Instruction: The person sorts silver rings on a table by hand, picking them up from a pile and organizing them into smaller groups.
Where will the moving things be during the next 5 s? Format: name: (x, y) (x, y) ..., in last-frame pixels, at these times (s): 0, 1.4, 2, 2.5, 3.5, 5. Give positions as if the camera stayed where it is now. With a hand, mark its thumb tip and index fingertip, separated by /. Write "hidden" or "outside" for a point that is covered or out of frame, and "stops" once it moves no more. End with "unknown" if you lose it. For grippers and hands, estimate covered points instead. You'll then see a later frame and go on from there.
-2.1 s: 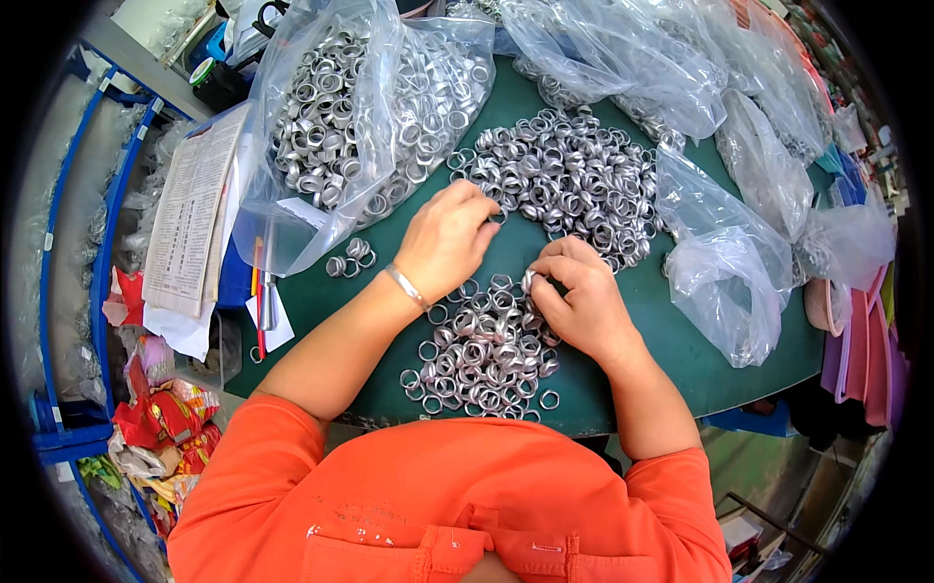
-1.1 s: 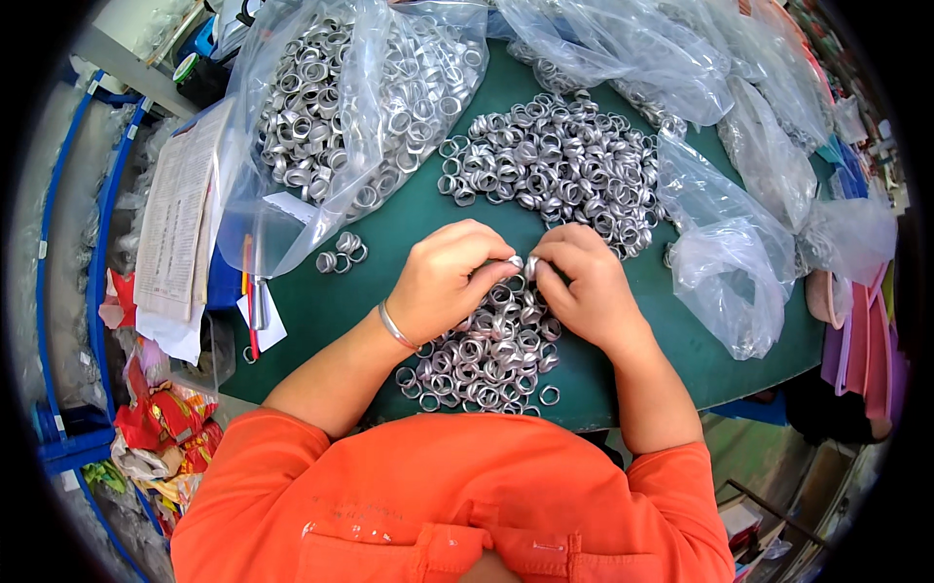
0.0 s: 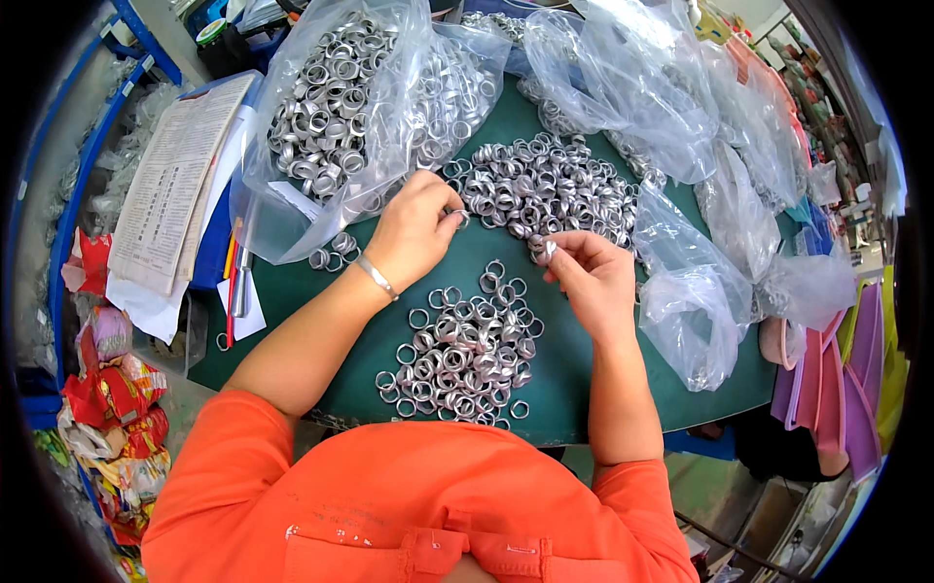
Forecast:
left hand: (456, 220)/(457, 206) (477, 268)/(493, 264) (491, 272)/(497, 254) (484, 276)/(488, 270) (478, 302)/(486, 301) (502, 260)/(500, 251)
right hand: (548, 250)/(542, 243) (545, 262)/(534, 252) (540, 258)/(546, 255) (517, 264)/(533, 262) (505, 324)/(510, 315) (525, 274)/(517, 265)

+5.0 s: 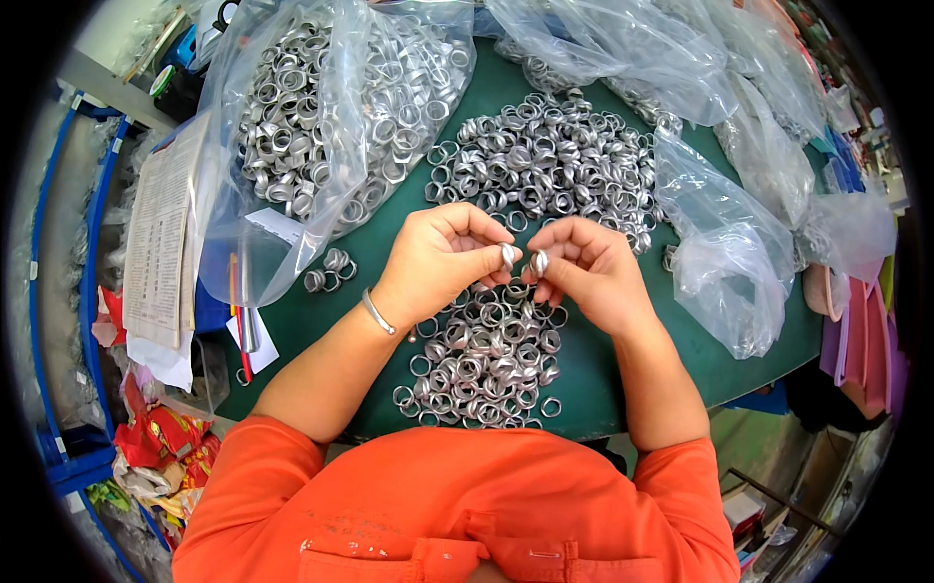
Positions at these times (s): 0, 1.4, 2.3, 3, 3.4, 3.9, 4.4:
silver ring: (508, 255) (470, 300) hidden hidden hidden hidden hidden
silver ring: (540, 264) (533, 288) hidden hidden hidden hidden hidden
silver ring: hidden hidden (517, 245) (543, 285) hidden hidden hidden
left hand: (507, 248)/(505, 238) (456, 292)/(461, 277) (486, 218)/(480, 211) (488, 286)/(490, 278) (494, 347)/(489, 338) (447, 214)/(442, 187) (470, 244)/(471, 233)
right hand: (537, 259)/(526, 250) (530, 283)/(523, 277) (523, 241)/(526, 238) (547, 280)/(554, 239) (550, 336)/(537, 325) (537, 206)/(527, 186) (523, 233)/(512, 221)

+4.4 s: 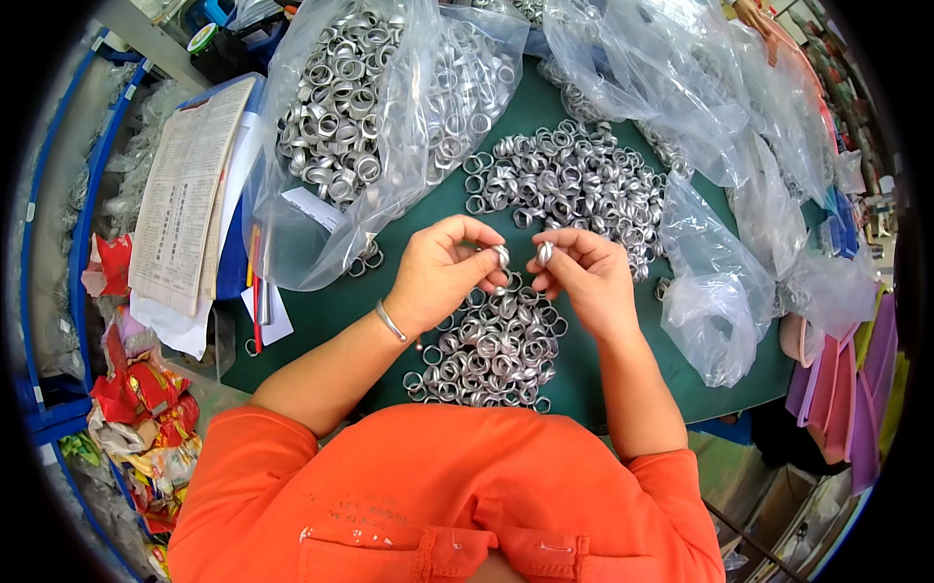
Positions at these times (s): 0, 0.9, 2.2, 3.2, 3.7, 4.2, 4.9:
silver ring: (501, 257) (519, 304) hidden hidden hidden hidden hidden
silver ring: (544, 254) (536, 310) hidden hidden hidden hidden hidden
silver ring: hidden hidden hidden hidden (545, 288) (580, 332) (576, 338)
silver ring: hidden hidden hidden hidden hidden (519, 254) (541, 320)
left hand: (494, 253)/(497, 243) (525, 295)/(518, 291) (529, 268)/(532, 253) (524, 332)/(522, 310) (510, 228)/(525, 217) (514, 257)/(520, 249) (542, 318)/(542, 306)
right hand: (543, 250)/(534, 238) (535, 304)/(555, 297) (567, 298)/(564, 283) (551, 255)/(547, 248) (549, 287)/(543, 274) (583, 327)/(584, 316) (577, 335)/(577, 324)

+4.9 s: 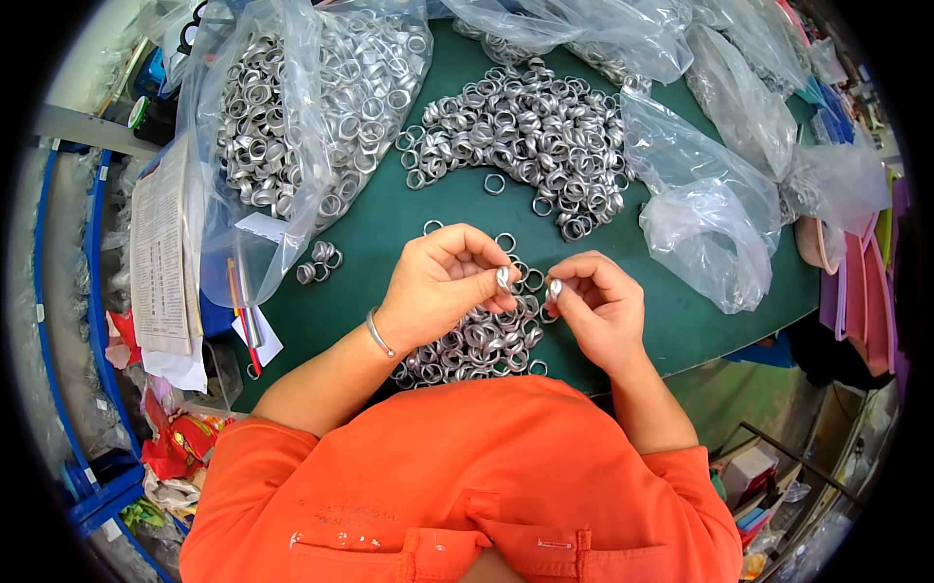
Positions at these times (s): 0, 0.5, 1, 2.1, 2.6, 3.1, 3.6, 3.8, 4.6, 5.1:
silver ring: (555, 290) (538, 300) (521, 289) hidden hidden hidden hidden hidden hidden hidden
silver ring: (504, 278) (521, 304) (511, 291) hidden hidden hidden hidden hidden hidden hidden
silver ring: hidden hidden hidden (562, 284) (545, 318) (515, 274) (519, 293) (515, 302) (522, 298) (525, 305)
silver ring: hidden hidden hidden hidden hidden (574, 235) (539, 288) (537, 300) (560, 285) (549, 298)
left hand: (504, 276)/(502, 264) (507, 305)/(515, 294) (503, 290)/(512, 275) (302, 295)/(294, 296) (542, 329)/(560, 300) (515, 291)/(512, 262) (524, 311)/(528, 278) (526, 316)/(533, 285) (526, 310)/(533, 281) (531, 322)/(535, 289)
right hand: (555, 286)/(551, 275) (542, 296)/(537, 284) (558, 259)/(558, 237) (566, 281)/(571, 254) (543, 308)/(520, 321) (577, 243)/(586, 240) (549, 285)/(532, 266) (548, 286)/(539, 276) (557, 278)/(552, 282) (550, 295)/(572, 296)

